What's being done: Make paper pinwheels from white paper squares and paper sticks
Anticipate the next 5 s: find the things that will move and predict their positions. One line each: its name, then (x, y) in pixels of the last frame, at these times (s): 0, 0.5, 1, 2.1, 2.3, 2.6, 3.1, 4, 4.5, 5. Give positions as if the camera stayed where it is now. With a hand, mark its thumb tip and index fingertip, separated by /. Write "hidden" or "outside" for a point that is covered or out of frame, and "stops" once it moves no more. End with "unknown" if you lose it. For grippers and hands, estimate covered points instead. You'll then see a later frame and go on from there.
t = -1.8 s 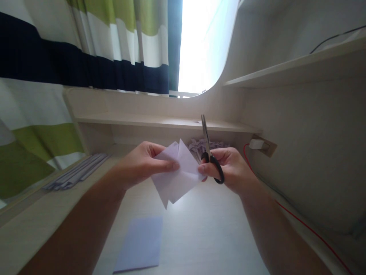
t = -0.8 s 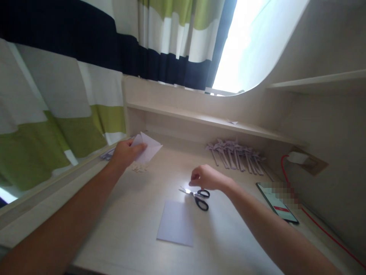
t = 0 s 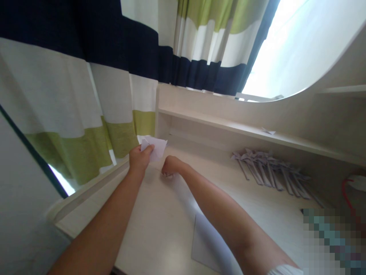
white paper square with diagonal cuts: (154, 148) (184, 161) (300, 209) (315, 223) (311, 225) (310, 214) (302, 223) (341, 242) (345, 241) (331, 225)
short wooden toothpick: hidden (209, 155) (311, 177) hidden hidden (313, 186) (311, 189) (361, 198) (357, 200) (342, 194)
left hand: (153, 145)/(151, 145) (184, 155)/(182, 158) (304, 195)/(286, 205) (318, 189)/(315, 187) (318, 189)/(317, 190) (316, 188)/(311, 191) (308, 189)/(309, 196) (336, 192)/(321, 189) (331, 193)/(321, 187) (316, 190)/(318, 186)
right hand: (160, 167)/(162, 163) (209, 156)/(206, 155) (322, 179)/(312, 176) (320, 190)/(314, 193) (319, 191)/(310, 193) (319, 193)/(312, 190) (316, 195)/(313, 197) outside/(365, 198) outside/(365, 206) (356, 207)/(356, 203)

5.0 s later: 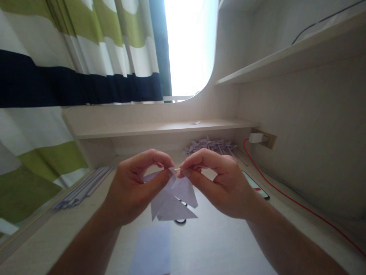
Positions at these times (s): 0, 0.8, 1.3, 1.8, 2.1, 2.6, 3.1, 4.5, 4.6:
white paper square with diagonal cuts: (174, 196) (173, 199) (177, 183) (179, 165) (179, 170) (177, 176) (171, 184) (168, 188) (168, 188)
short wooden toothpick: (177, 169) (179, 166) (182, 159) (192, 149) (188, 151) (182, 153) (179, 159) (178, 164) (178, 164)
left hand: (174, 171)/(173, 167) (176, 170)/(176, 167) (172, 162)/(165, 149) (169, 156)/(165, 149) (167, 155)/(165, 155) (172, 157)/(172, 156) (174, 162)/(174, 162) (176, 167)/(173, 166) (176, 167)/(174, 166)
right hand: (189, 173)/(181, 172) (186, 172)/(181, 169) (186, 163)/(184, 158) (194, 154)/(194, 150) (190, 156)/(192, 154) (186, 160)/(187, 157) (185, 166)/(184, 163) (187, 170)/(182, 169) (187, 170)/(182, 169)

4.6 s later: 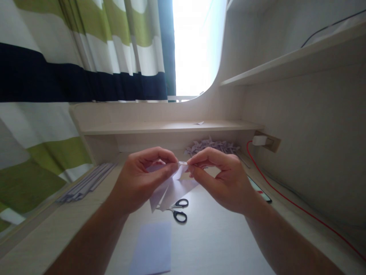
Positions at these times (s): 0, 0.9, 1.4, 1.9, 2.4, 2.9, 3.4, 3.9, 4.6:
white paper square with diagonal cuts: (173, 186) (170, 188) (170, 193) (171, 192) (167, 189) (167, 186) (168, 187) (170, 194) (170, 185)
short wooden toothpick: (183, 163) (181, 170) (181, 175) (182, 173) (181, 169) (180, 169) (180, 168) (180, 169) (183, 168)
left hand: (181, 165)/(179, 165) (178, 173)/(178, 173) (179, 176)/(181, 177) (180, 175)/(178, 175) (178, 167)/(176, 166) (175, 168)/(170, 167) (176, 172)/(175, 171) (179, 173)/(179, 170) (180, 170)/(183, 168)
right hand: (192, 169)/(187, 168) (191, 173)/(185, 173) (188, 177)/(183, 176) (188, 175)/(185, 175) (186, 172)/(185, 169) (184, 172)/(183, 169) (186, 171)/(183, 168) (184, 172)/(180, 171) (183, 173)/(182, 167)

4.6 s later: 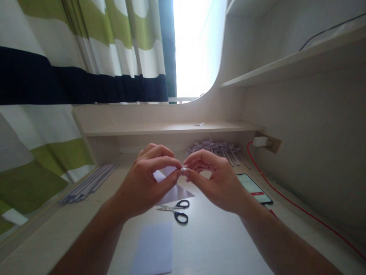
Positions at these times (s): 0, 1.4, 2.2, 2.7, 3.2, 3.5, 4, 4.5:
white paper square with diagonal cuts: (172, 186) (180, 165) (180, 170) stops
short wooden toothpick: (184, 169) (189, 157) (185, 163) (184, 165) (185, 163) (183, 164) stops
left hand: (181, 171)/(184, 169) (174, 161)/(173, 149) (176, 166)/(181, 160) (179, 164)/(185, 159) (179, 165)/(186, 165) (176, 164)/(183, 164) (176, 166)/(182, 163) (177, 167)/(182, 163)
right hand: (184, 174)/(183, 168) (195, 162)/(191, 160) (193, 167)/(186, 166) (191, 169)/(185, 168) (193, 167)/(187, 166) (192, 168)/(186, 167) stops

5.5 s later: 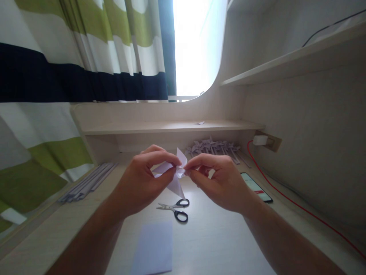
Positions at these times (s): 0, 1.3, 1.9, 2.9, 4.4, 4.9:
white paper square with diagonal cuts: (177, 174) (177, 179) (178, 184) (180, 184) (180, 187) (181, 189)
left hand: (177, 169)/(182, 165) (177, 172)/(183, 170) (177, 175)/(182, 175) (179, 176)/(184, 176) (177, 176)/(182, 175) (180, 180)/(184, 180)
right hand: (190, 172)/(183, 172) (190, 170)/(182, 171) (189, 171)/(182, 174) (192, 173)/(182, 176) (192, 173)/(184, 174) (192, 176)/(183, 181)

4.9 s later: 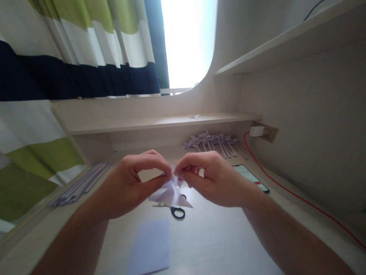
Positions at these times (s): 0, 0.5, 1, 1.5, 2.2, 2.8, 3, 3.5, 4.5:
white paper square with diagonal cuts: (172, 189) (170, 181) (168, 172) (164, 172) (173, 157) (178, 155) (177, 156) (177, 158) (179, 158)
short wooden toothpick: (173, 168) (173, 165) (173, 163) (177, 160) (181, 156) stops
left hand: (171, 179)/(175, 179) (171, 170)/(172, 169) (169, 165)/(171, 163) (170, 165)/(174, 165) (162, 153)/(162, 150) (171, 161)/(171, 158) (170, 160)/(172, 156) (167, 159)/(171, 156) (171, 162)/(180, 160)
right hand: (184, 174)/(174, 179) (181, 170)/(174, 172) (182, 167)/(176, 167) (177, 169)/(171, 165) (186, 158)/(182, 157) stops

